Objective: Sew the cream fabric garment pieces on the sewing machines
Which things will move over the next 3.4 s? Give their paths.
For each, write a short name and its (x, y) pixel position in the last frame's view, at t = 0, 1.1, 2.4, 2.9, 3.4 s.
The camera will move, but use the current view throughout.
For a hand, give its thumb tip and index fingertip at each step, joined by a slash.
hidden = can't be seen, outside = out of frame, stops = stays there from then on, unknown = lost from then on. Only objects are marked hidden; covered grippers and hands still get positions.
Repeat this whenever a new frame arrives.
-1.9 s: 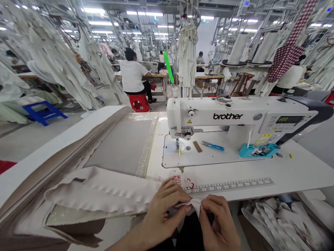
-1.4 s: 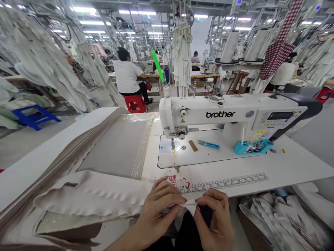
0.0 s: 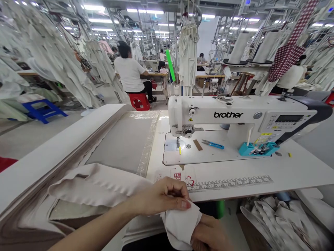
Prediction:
cream fabric strip: (123, 188) (129, 188) (148, 162) stops
left hand: (193, 205)/(184, 207) (166, 156)/(163, 166) (173, 143)/(168, 146) unknown
right hand: (188, 233)/outside (174, 182)/(177, 196) (182, 159)/(175, 152) stops

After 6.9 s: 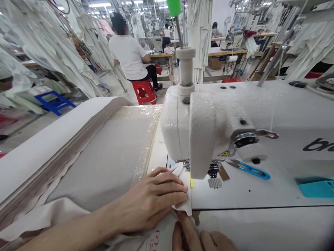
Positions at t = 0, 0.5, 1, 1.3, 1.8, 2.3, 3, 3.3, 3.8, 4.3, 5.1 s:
cream fabric strip: (112, 243) (119, 232) (119, 232) (115, 237) outside outside stops
left hand: (178, 200)/(191, 201) (174, 188)/(187, 190) (177, 194)/(186, 200) (173, 193)/(186, 201) (178, 221)/(188, 206) (165, 238)/(177, 234) (217, 198)/(198, 191) (174, 236)/outside outside (179, 194)/(200, 184) (172, 183)/(177, 181)

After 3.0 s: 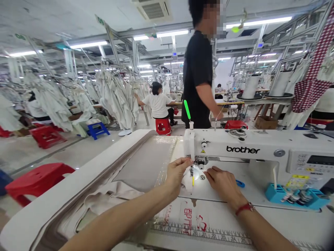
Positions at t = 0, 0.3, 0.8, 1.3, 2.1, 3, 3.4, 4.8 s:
blue thread snips: (239, 183) (239, 183) (239, 183) (239, 183) (239, 183) (224, 179) (220, 185) (220, 221)
left hand: (196, 158)/(192, 164) (184, 171)/(182, 177) (181, 188)/(188, 188) (185, 176)/(195, 170) (182, 167)/(184, 168) (199, 215)/(198, 221) outside (203, 207)/(200, 214)
right hand: (207, 172)/(209, 178) (207, 168)/(206, 173) (184, 191)/(183, 204) (203, 181)/(200, 185) (196, 159)/(197, 167) (232, 185)/(226, 177) (211, 182)/(214, 185) (216, 214)/(219, 218)

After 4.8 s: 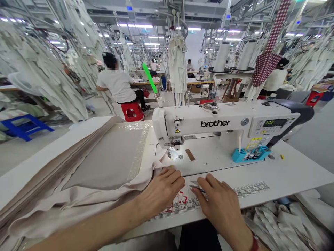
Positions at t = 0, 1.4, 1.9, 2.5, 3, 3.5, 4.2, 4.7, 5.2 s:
cream fabric strip: (102, 197) (124, 182) (124, 183) (122, 184) (123, 182) (122, 183) (122, 183) (122, 184) (122, 179)
blue thread snips: (199, 188) (210, 155) stops
left hand: (182, 182)/(180, 189) (164, 148)/(160, 154) (164, 149)/(162, 153) (163, 150)/(162, 153) (163, 149)/(160, 153) (163, 149)/(160, 153) (163, 149)/(160, 154) (163, 149)/(160, 154) (150, 151)/(156, 150)
right hand: (196, 184)/(198, 186) (177, 149)/(174, 153) (175, 148)/(175, 155) (177, 148)/(174, 154) (173, 146)/(171, 153) unknown

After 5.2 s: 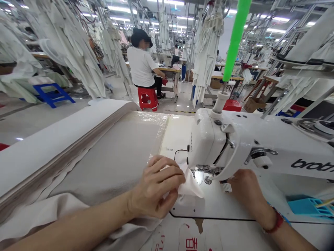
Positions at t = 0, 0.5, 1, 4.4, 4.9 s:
cream fabric strip: (125, 231) (124, 235) (88, 209) (144, 223) (155, 223)
left hand: (175, 183)/(187, 185) (184, 176)/(188, 176) (183, 203)/(193, 198) (181, 178)/(181, 183) (186, 180)/(193, 183)

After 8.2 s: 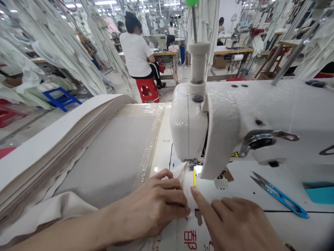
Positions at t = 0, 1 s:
cream fabric strip: (102, 208) (106, 217)
left hand: (183, 208)/(192, 222) (176, 172)/(186, 175)

